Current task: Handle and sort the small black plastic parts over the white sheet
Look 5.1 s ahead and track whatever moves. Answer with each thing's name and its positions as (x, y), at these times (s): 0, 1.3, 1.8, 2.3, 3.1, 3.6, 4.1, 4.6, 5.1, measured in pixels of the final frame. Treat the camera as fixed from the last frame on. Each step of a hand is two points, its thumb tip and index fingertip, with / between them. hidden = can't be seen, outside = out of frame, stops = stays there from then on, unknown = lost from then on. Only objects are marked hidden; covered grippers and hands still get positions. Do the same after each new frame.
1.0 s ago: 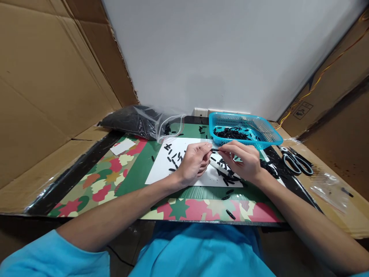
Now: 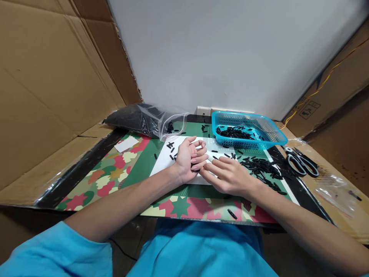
small black plastic part: hidden hidden hidden (217, 149) (219, 146) (219, 151) (235, 131) (238, 129) hidden
small black plastic part: hidden hidden hidden hidden hidden (202, 185) (202, 185) (200, 185) (216, 151)
left hand: (198, 138)/(201, 146) (212, 180)/(202, 177) (205, 175)/(199, 174) (220, 144)/(202, 161) (218, 140)/(207, 155) (222, 146)/(210, 157) (221, 151)/(211, 155) (203, 189)/(199, 186) (219, 152)/(214, 156)
right hand: (204, 172)/(205, 173) (219, 166)/(218, 167) (217, 167)/(216, 170) (221, 153)/(220, 151) (222, 151)/(223, 147) (219, 153)/(221, 152) (236, 132)/(236, 134) (240, 130)/(237, 130) (219, 154)/(216, 155)

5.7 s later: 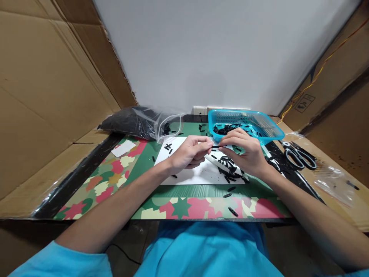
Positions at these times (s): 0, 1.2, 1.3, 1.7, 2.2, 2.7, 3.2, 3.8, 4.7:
left hand: (217, 142)/(209, 153) (214, 145)/(203, 157) (214, 145)/(203, 159) (214, 143)/(207, 157) (211, 136)/(211, 162) (213, 140)/(214, 154) (217, 147)/(207, 157) (216, 141)/(208, 153) (215, 142)/(208, 152)
right hand: (219, 148)/(219, 151) (220, 151)/(218, 154) (220, 151)/(218, 155) (224, 149)/(222, 154) (213, 155)/(209, 156) (208, 160)/(205, 165) (215, 148)/(216, 153) (218, 150)/(217, 150) (219, 149)/(217, 151)

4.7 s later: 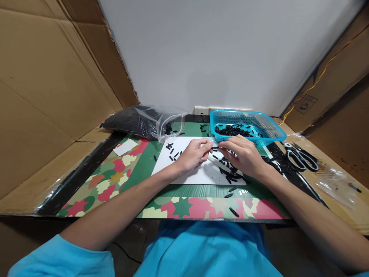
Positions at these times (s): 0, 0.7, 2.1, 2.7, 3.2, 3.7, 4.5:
right hand: (220, 149)/(218, 151) (235, 130)/(236, 128) (223, 148)/(220, 152) (222, 147)/(219, 149) (223, 148)/(220, 151) stops

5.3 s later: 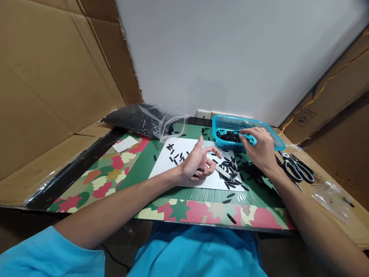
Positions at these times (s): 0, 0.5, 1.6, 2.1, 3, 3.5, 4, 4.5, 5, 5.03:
white pen-shaped tool: (222, 171) (222, 171) (222, 171) (222, 171) (222, 171) (222, 171) (222, 169) (231, 155) (252, 153) (252, 155)
small black plastic part: hidden hidden (219, 153) (218, 150) (217, 148) (217, 149) (211, 139) (211, 139) (213, 142) (213, 142)
left hand: (209, 137)/(220, 157) (212, 138)/(223, 159) (221, 148)/(212, 159) (222, 146)/(212, 157) (219, 147)/(210, 157) (219, 146)/(212, 157) (211, 137)/(208, 148) (211, 136)/(205, 147) (213, 139)/(208, 151) (214, 140)/(208, 151)
right hand: (240, 135)/(238, 134) (204, 172)/(201, 178) (222, 155)/(221, 154) (224, 153)/(222, 154) (223, 151)/(220, 153) (221, 152)/(218, 153) (219, 160)/(225, 165) (224, 152)/(229, 158) (229, 146)/(232, 148) (229, 147)/(232, 149)

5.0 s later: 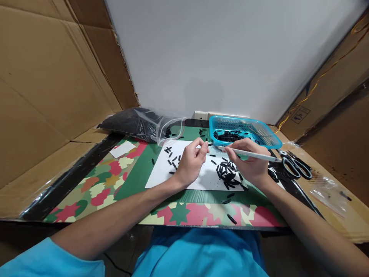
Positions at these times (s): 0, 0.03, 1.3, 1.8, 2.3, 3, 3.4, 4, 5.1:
white pen-shaped tool: (249, 154) (249, 156) (237, 165) (243, 160) (249, 159) (246, 163) (246, 165) (242, 178) (248, 164)
left hand: (210, 142)/(206, 153) (211, 142)/(206, 153) (212, 146)/(206, 156) (209, 144)/(205, 154) (208, 145)/(206, 154) (207, 147)/(207, 153) (207, 148)/(206, 154) (209, 151)/(209, 154) (209, 145)/(208, 152)
right hand: (226, 148)/(229, 150) (226, 148)/(229, 150) (218, 155)/(217, 159) (223, 152)/(226, 158) (227, 153)/(230, 156) (224, 158)/(220, 156) (224, 159)/(220, 156) (222, 160)/(215, 163) (225, 157)/(229, 161)

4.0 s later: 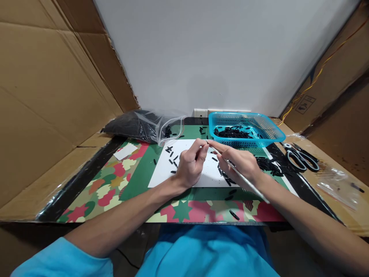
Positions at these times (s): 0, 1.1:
white pen-shaped tool: (240, 175) (246, 160)
right hand: (220, 157)/(214, 161) (223, 154)/(227, 158)

